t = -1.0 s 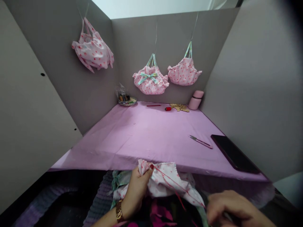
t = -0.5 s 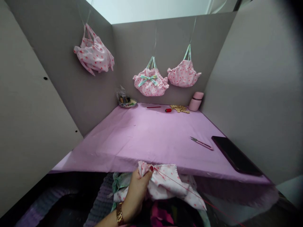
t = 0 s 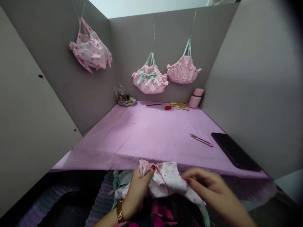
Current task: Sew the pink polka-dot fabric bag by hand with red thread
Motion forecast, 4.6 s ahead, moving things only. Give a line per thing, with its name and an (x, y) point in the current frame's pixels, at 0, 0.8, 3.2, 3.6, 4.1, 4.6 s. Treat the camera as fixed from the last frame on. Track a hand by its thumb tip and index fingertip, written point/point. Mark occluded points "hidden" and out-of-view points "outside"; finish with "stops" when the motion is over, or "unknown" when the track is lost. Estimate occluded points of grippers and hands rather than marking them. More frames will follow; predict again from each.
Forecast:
pink polka-dot fabric bag: (164, 178) (162, 182) (163, 180) (158, 182) (162, 184) (162, 186)
needle with red thread: (167, 185) (166, 180) (175, 170) (162, 179) (167, 170) (166, 171)
left hand: (155, 168)/(155, 169) (157, 171)/(157, 173) (155, 168)/(155, 168) (156, 171)/(155, 173) (160, 174)/(160, 177) (160, 175)/(160, 178)
right hand: (185, 180)/(182, 177) (171, 175)/(171, 180) (172, 171)/(171, 168) (163, 179)/(164, 188) (169, 171)/(170, 178) (173, 174)/(170, 178)

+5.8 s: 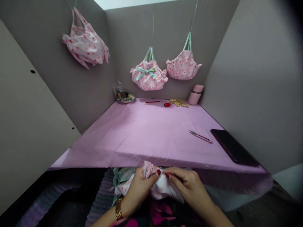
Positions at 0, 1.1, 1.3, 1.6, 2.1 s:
right hand: (169, 175)/(160, 171) (168, 175)/(164, 179) stops

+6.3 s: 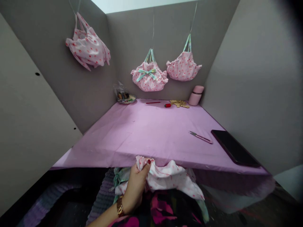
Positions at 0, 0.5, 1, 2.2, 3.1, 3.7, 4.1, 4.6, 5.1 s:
pink polka-dot fabric bag: (162, 177) (157, 177) (160, 177) (159, 182) stops
needle with red thread: hidden (162, 179) (168, 196) (163, 172) stops
left hand: (151, 162)/(153, 162) (153, 166)/(154, 167) (154, 166)/(153, 167) (159, 171)/(159, 173) (159, 173)/(160, 177) (159, 171)/(158, 175) (159, 173)/(159, 176) stops

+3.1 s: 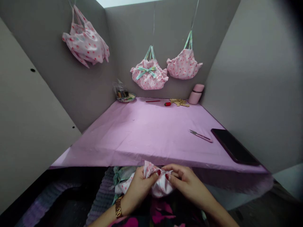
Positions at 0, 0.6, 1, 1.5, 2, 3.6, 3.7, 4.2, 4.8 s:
needle with red thread: (164, 172) (164, 172) (164, 172) (165, 173) (164, 172) (191, 165) (173, 167) (168, 169) (167, 187)
left hand: (160, 172)/(161, 176) (160, 171)/(158, 174) (160, 172)/(160, 175) (160, 172)/(160, 175) (161, 172)/(161, 176) (152, 163)/(153, 165) (153, 163)/(154, 165) (154, 164)/(155, 165) (152, 164)/(153, 167)
right hand: (166, 176)/(162, 172) (167, 176)/(161, 176) (166, 175)/(162, 177) (167, 176)/(165, 179) (166, 173)/(165, 176) (200, 157)/(201, 148) (180, 162)/(178, 153) (169, 168)/(169, 173) (168, 189)/(170, 196)

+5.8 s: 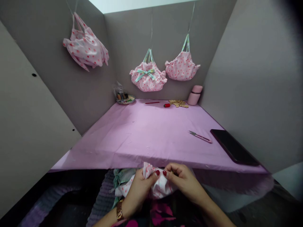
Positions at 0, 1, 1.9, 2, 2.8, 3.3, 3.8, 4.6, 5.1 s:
needle with red thread: (163, 170) (164, 170) (161, 173) (161, 173) (163, 173) (163, 172) (164, 173) (159, 172) (171, 171)
right hand: (164, 171)/(166, 178) (167, 172)/(163, 176) (166, 175)/(157, 172) (166, 175)/(159, 169) (165, 175)/(159, 175) (166, 175)/(160, 175) (165, 176)/(162, 178) (162, 173)/(159, 178) unknown

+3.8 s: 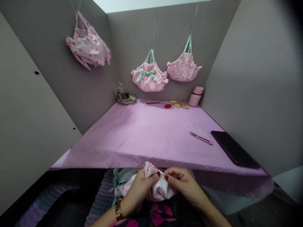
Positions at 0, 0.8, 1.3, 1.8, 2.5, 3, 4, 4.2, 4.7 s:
needle with red thread: (164, 174) (159, 172) (172, 172) (185, 171) (170, 182) (162, 170) (163, 173) stops
left hand: (160, 175)/(159, 176) (161, 175)/(161, 177) (156, 171)/(158, 171) (155, 168)/(156, 168) (155, 168)/(155, 171) (158, 171)/(158, 174) stops

